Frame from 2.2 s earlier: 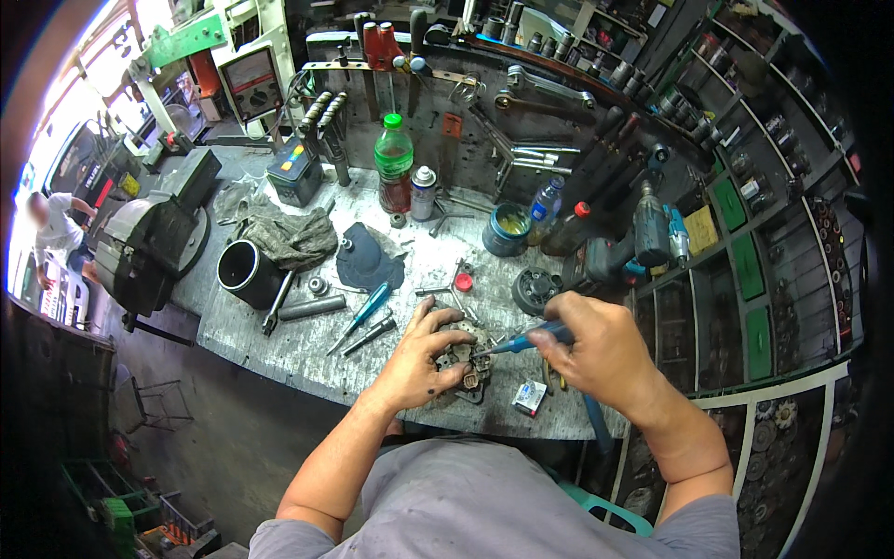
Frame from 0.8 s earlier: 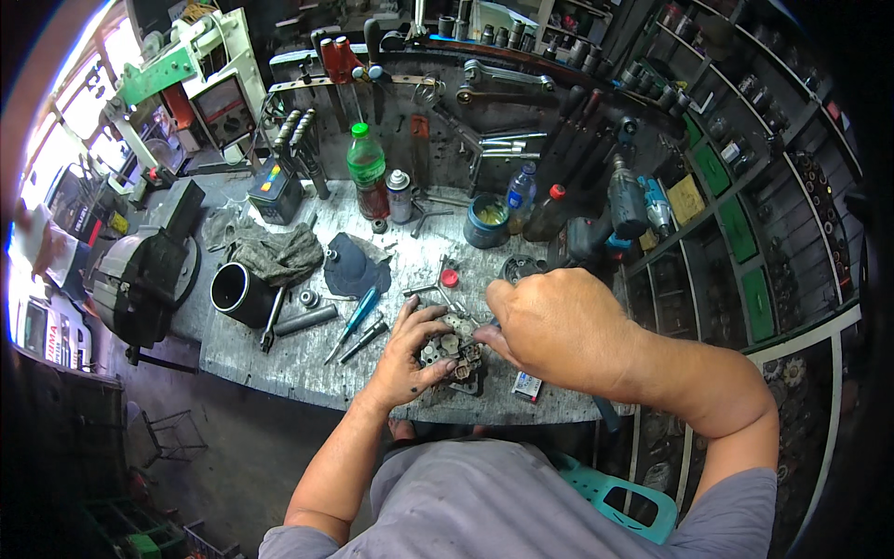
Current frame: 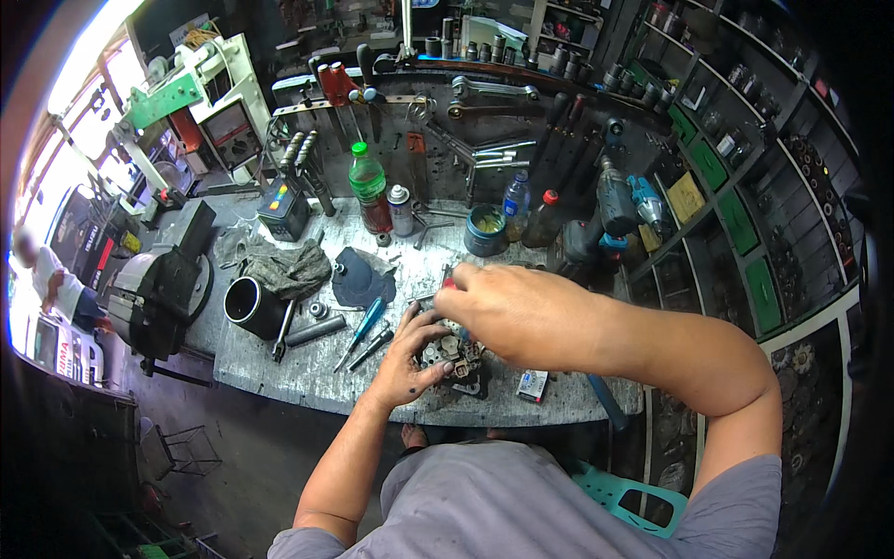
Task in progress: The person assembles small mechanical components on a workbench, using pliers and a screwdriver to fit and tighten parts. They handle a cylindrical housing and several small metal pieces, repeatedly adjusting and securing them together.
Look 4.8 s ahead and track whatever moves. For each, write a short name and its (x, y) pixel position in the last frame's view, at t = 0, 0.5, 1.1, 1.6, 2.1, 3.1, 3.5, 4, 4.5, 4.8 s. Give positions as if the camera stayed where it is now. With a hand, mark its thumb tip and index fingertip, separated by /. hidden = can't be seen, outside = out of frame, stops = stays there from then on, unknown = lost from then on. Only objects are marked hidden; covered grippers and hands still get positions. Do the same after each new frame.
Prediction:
large blue-handled screwdriver: hidden hidden (464, 313) (467, 317) (462, 329) (452, 355) (469, 340) (468, 351) (450, 321) (501, 321)
left hand: (452, 370)/(447, 332) (452, 367)/(447, 332) (450, 366)/(445, 329) (441, 372)/(434, 351) (447, 374)/(437, 339) (439, 382)/(442, 335) (447, 369)/(454, 341) (446, 368)/(456, 345) (442, 372)/(445, 337) (446, 378)/(442, 343)
right hand: (463, 334)/(468, 307) (459, 338)/(458, 314) (461, 319)/(432, 288) (465, 321)/(455, 291) (448, 339)/(457, 319) (436, 361)/(444, 358) (453, 334)/(456, 338) (437, 354)/(451, 363) (451, 323)/(433, 341) (522, 302)/(467, 333)

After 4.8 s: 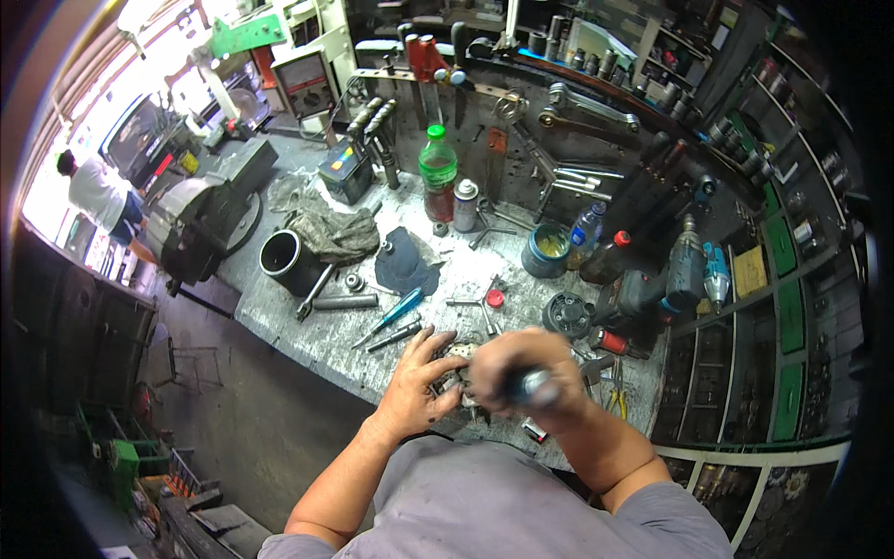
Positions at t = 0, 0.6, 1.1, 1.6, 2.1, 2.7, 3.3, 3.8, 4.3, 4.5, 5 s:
metal alternator assembly: (462, 375) (472, 376) (475, 369) (475, 375) (473, 380) (469, 387) (471, 395) (472, 393) (474, 369) stops
large blue-handled screwdriver: (525, 386) (532, 357) (524, 365) hidden hidden hidden hidden hidden hidden hidden (484, 373)
left hand: (458, 394)/(465, 359) (473, 384)/(462, 362) (474, 377)/(465, 354) (473, 385)/(466, 352) (486, 386)/(483, 333) (464, 385)/(479, 340) (463, 387)/(478, 344) (465, 381)/(477, 340) (470, 378)/(475, 330) (473, 379)/(477, 332) (478, 375)/(481, 331)
right hand: (553, 382)/(488, 379) (545, 347)/(508, 349) (499, 378)/(499, 346) (503, 366)/(509, 344) (478, 380)/(475, 364) (505, 374)/(498, 349) (493, 378)/(488, 351) (488, 389)/(479, 354) (504, 382)/(504, 356) (496, 386)/(493, 356) (487, 387)/(497, 348)

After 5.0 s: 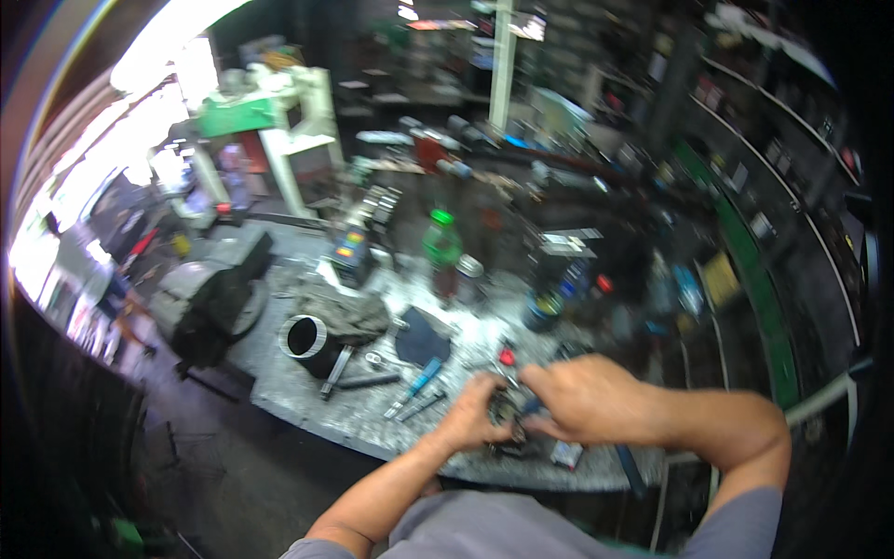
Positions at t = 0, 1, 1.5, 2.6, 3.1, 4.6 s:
metal alternator assembly: (504, 416) (509, 411) (509, 418) (501, 423) (500, 422) (500, 436)
large blue-handled screwdriver: (529, 408) (541, 398) (550, 401) (549, 387) (537, 395) (540, 397)
left hand: (508, 421)/(504, 384) (512, 414)/(512, 389) (509, 420)/(509, 393) (502, 441)/(500, 396) (497, 455)/(496, 415) (506, 453)/(493, 400)
right hand: (535, 418)/(535, 386) (530, 397)/(528, 396) (542, 387)/(533, 386) (547, 383)/(540, 396) (535, 390)/(529, 402) (521, 422)/(489, 421)

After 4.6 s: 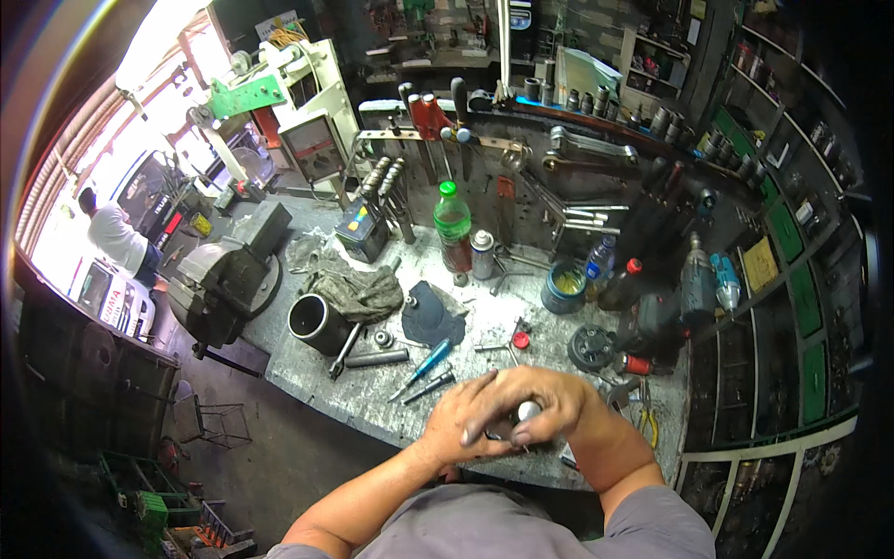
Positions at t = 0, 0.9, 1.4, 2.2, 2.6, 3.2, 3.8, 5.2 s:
metal alternator assembly: (501, 430) (510, 411) (507, 409) (507, 409) (507, 409) (527, 417) (536, 394) (516, 418)
large blue-handled screwdriver: (524, 415) (531, 418) (478, 464) (428, 367) (430, 358) stops
T-handle socket wrench: hidden (536, 384) (536, 384) (542, 382) (569, 385) (536, 390) (526, 380) (533, 384)
left hand: (508, 448)/(499, 390) (495, 434)/(499, 389) (486, 445)/(486, 421) (416, 392)/(406, 387) (412, 387)/(407, 363) (531, 401)/(534, 381) (536, 388)/(533, 373) (518, 407)/(517, 378)
right hand: (504, 436)/(469, 429) (499, 433)/(497, 424) (465, 481)/(472, 425) (542, 408)/(551, 400) (577, 386)/(586, 378) (542, 393)/(545, 384) (530, 384)/(537, 371) (551, 393)/(545, 387)

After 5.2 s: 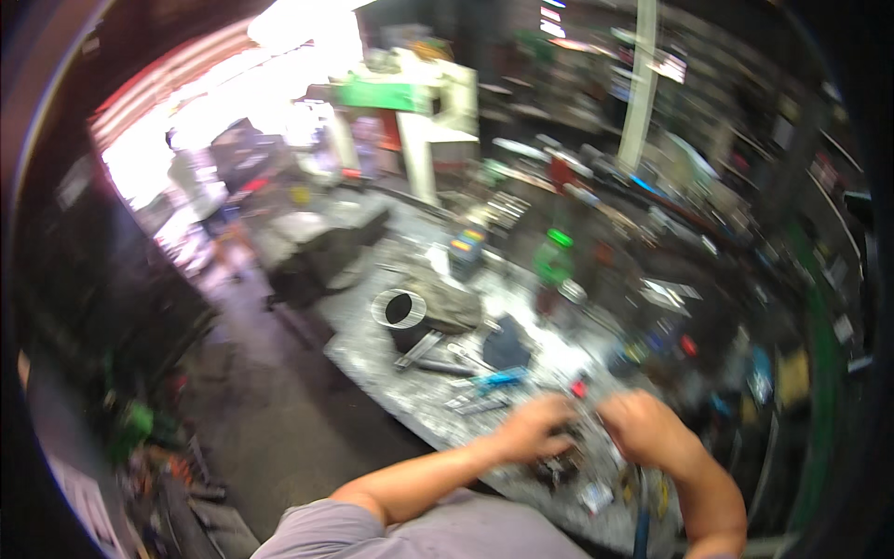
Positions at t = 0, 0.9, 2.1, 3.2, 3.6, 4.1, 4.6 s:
metal alternator assembly: (559, 450) (565, 442) (556, 441) (581, 431) (581, 449) stops
T-handle socket wrench: (592, 416) (569, 429) (571, 463) hidden hidden (586, 445) (599, 453)
left hand: (564, 440)/(571, 415) (564, 431)/(569, 414) (547, 457)/(560, 439) (581, 450)/(592, 411) (574, 458)/(579, 444) stops
right hand: (604, 428)/(601, 421) (573, 430)/(579, 420) (587, 457)/(600, 454) (599, 456)/(586, 450) (587, 453)/(582, 455) (594, 462)/(592, 461) (585, 448)/(576, 455)

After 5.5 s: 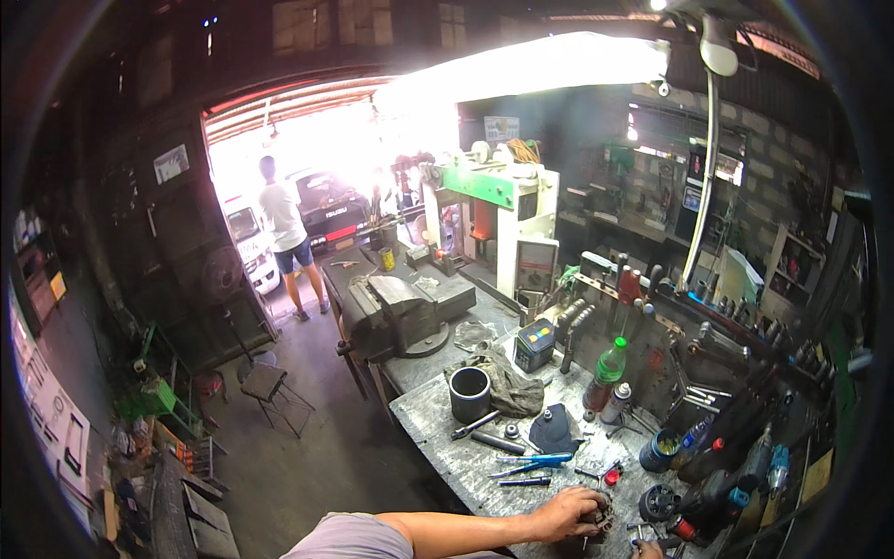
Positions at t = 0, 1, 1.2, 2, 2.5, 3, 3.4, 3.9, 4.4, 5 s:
T-handle socket wrench: (641, 535) (627, 513) (628, 505) stops
left hand: (590, 530)/(596, 516) (575, 533)/(586, 521) (578, 533)/(585, 522) (589, 531)/(596, 519) (579, 531)/(591, 517) (579, 516)/(588, 497) stops
right hand: (639, 551)/(640, 545) (620, 523)/(625, 512) (609, 516)/(615, 506) (609, 525)/(614, 515) (593, 529)/(598, 520) stops

